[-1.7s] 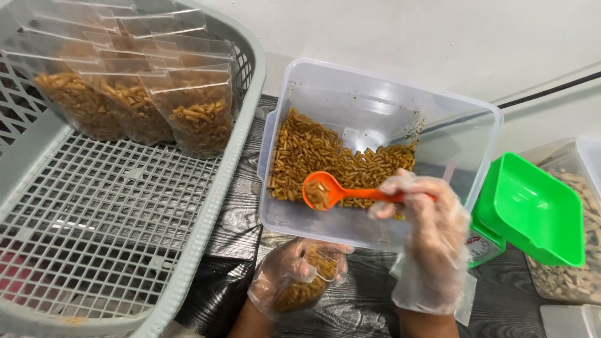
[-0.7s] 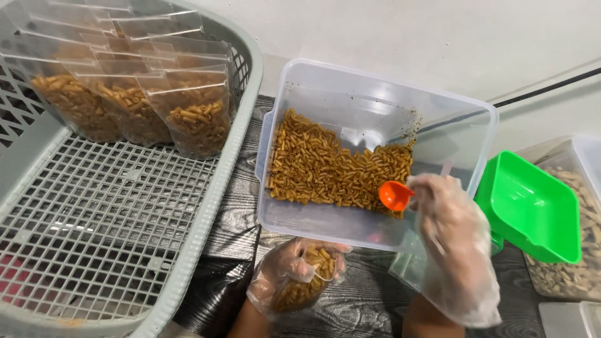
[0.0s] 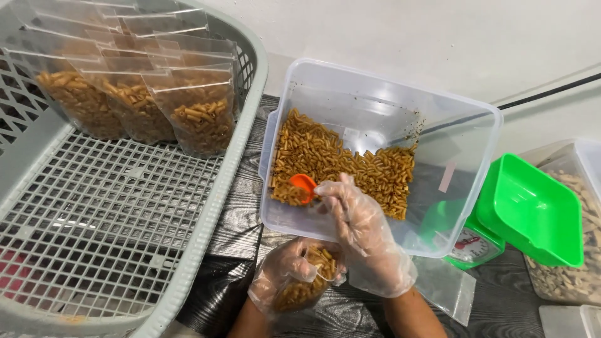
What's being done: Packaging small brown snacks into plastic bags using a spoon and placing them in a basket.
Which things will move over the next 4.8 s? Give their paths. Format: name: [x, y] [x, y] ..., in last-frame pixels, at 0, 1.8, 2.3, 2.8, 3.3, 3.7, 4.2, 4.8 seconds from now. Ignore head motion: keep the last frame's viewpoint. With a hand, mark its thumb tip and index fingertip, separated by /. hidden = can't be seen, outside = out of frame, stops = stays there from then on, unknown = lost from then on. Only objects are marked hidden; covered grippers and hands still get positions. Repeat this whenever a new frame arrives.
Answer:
orange plastic spoon: [308, 189] [361, 219] [343, 192] [337, 189] [347, 201] [351, 204] stops
clear zip bag of brown snacks: [308, 276] [310, 276] [310, 275] [309, 274] [332, 293] [338, 287] [341, 293] [422, 282]
left hand: [311, 272]/[347, 257] [312, 273]/[349, 254] [312, 273]/[348, 252] [313, 275]/[351, 252] outside/[384, 261] outside/[359, 263] outside/[360, 311] outside/[379, 317]
right hand: [331, 201]/[317, 196] [450, 323]/[421, 276] [358, 183]/[347, 179] [360, 182]/[352, 178] [401, 241]/[397, 226] [369, 328]/[371, 320] [392, 310]/[386, 303] outside

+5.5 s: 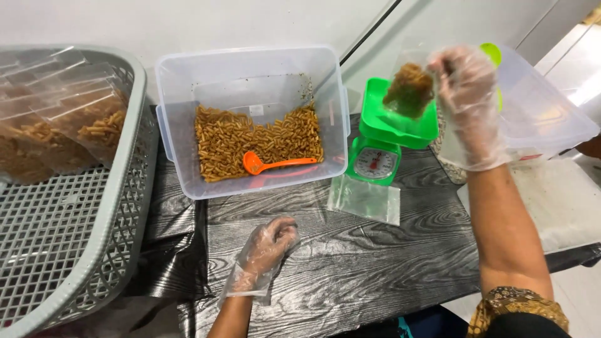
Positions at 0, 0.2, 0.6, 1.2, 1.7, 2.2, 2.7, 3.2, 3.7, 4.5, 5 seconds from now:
clear zip bag of brown snacks: [409, 88] [395, 105] [399, 125] [400, 119] [400, 119] [400, 119] [399, 118] [417, 89] [317, 241] [290, 252] [290, 250]
left hand: [292, 236]/[296, 223] [291, 235]/[295, 223] [293, 236]/[296, 223] [291, 237]/[294, 224] [293, 237]/[296, 225] [292, 239]/[295, 226] [292, 238]/[294, 225] [290, 238]/[293, 226] [272, 223]/[295, 222] [287, 223]/[289, 222] [284, 214]/[289, 217]
right hand: [432, 57]/[435, 68] [407, 95]/[410, 100] [409, 146]/[410, 142] [352, 221]/[352, 227] [348, 229]/[348, 231] [386, 206]/[380, 205] [408, 129]/[435, 128] [463, 66]/[456, 67] [339, 203]/[337, 206] [297, 218]/[300, 226] [297, 219]/[304, 226]

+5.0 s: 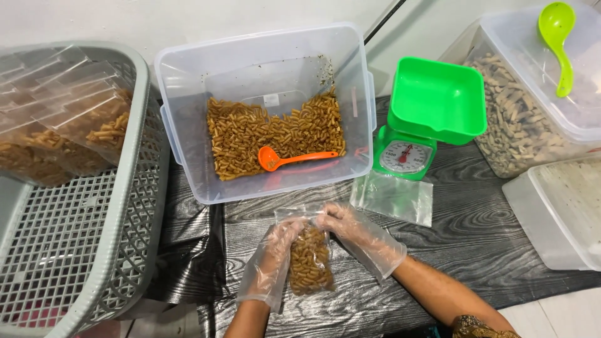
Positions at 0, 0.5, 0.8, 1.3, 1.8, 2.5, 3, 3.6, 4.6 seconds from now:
clear zip bag of brown snacks: [309, 253] [310, 255] [308, 256] [310, 256] [314, 262] [320, 269] [319, 270] [317, 251] [306, 248]
left hand: [300, 222]/[306, 221] [291, 220]/[303, 224] [283, 226]/[301, 223] [288, 226]/[288, 230] [302, 228]/[301, 229] [305, 234]/[308, 245] [308, 233]/[308, 242] [318, 245]/[312, 214] [293, 228]/[282, 208]
right hand: [316, 219]/[324, 226] [317, 221]/[323, 227] [317, 221]/[321, 227] [318, 221]/[321, 225] [317, 223]/[321, 227] [317, 231]/[323, 237] [310, 233]/[317, 240] [319, 218]/[321, 223] [330, 235]/[324, 229]

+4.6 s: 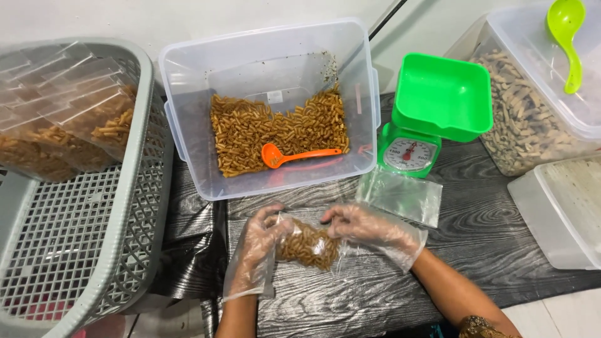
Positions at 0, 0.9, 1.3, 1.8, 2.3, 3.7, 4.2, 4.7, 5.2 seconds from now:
clear zip bag of brown snacks: [309, 244] [317, 236] [315, 237] [317, 231] [311, 235] [322, 249] [321, 244] stops
left hand: [296, 224]/[285, 204] [284, 224]/[287, 224] [279, 219]/[282, 229] [282, 220]/[282, 223] [306, 233]/[297, 204] [329, 262]/[313, 205] [324, 257]/[312, 209] [320, 259]/[314, 212] [315, 257]/[311, 213]
right hand: [332, 231]/[327, 225] [331, 216]/[330, 224] [329, 216]/[333, 229] [344, 214]/[348, 224] [309, 273]/[310, 270] [326, 214]/[331, 228] [331, 212]/[335, 226] [357, 202]/[339, 204] [336, 204]/[339, 218]

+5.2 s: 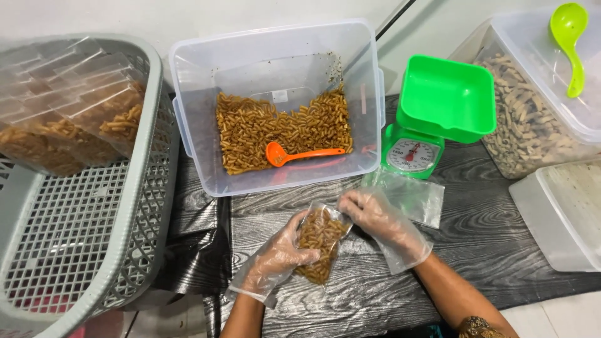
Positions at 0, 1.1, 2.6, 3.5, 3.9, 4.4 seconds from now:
clear zip bag of brown snacks: [320, 242] [319, 246] [183, 243] outside outside outside
left hand: [317, 254]/[313, 211] [287, 233]/[315, 210] [201, 248]/[174, 213] [33, 251]/[26, 218] [40, 227]/[33, 171] [49, 211]/[34, 156]
right hand: [338, 202]/[341, 215] [321, 244]/[310, 219] [231, 212]/[219, 151] [16, 144]/outside outside [205, 170]/[201, 169]

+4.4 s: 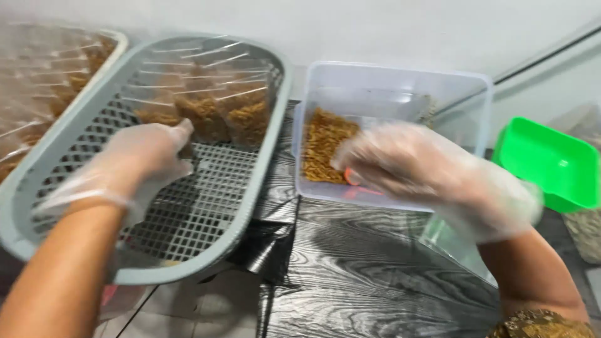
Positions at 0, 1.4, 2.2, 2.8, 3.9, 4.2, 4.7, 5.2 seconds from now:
orange plastic spoon: [351, 176] [351, 176] [351, 176] [351, 176] [363, 186] [364, 185] [374, 173] [405, 173]
clear zip bag of brown snacks: [158, 113] [160, 125] stops
empty clear zip bag: hidden [480, 249] [397, 277] [403, 296] [352, 241] [348, 235] [346, 241] [347, 236]
left hand: [186, 167]/[187, 120] [434, 293]/[409, 247] [424, 300]/[383, 213] [408, 276]/[439, 237] [355, 224]/[381, 219] [330, 232]/[377, 213] [332, 238]/[376, 211] [330, 232]/[377, 214]
right hand: [353, 167]/[344, 166] [507, 265]/[508, 256] [429, 297]/[424, 269] [405, 249]/[393, 237] [391, 184]/[395, 164] [398, 179]/[397, 185] [389, 162]/[396, 169] [408, 152]/[404, 157]

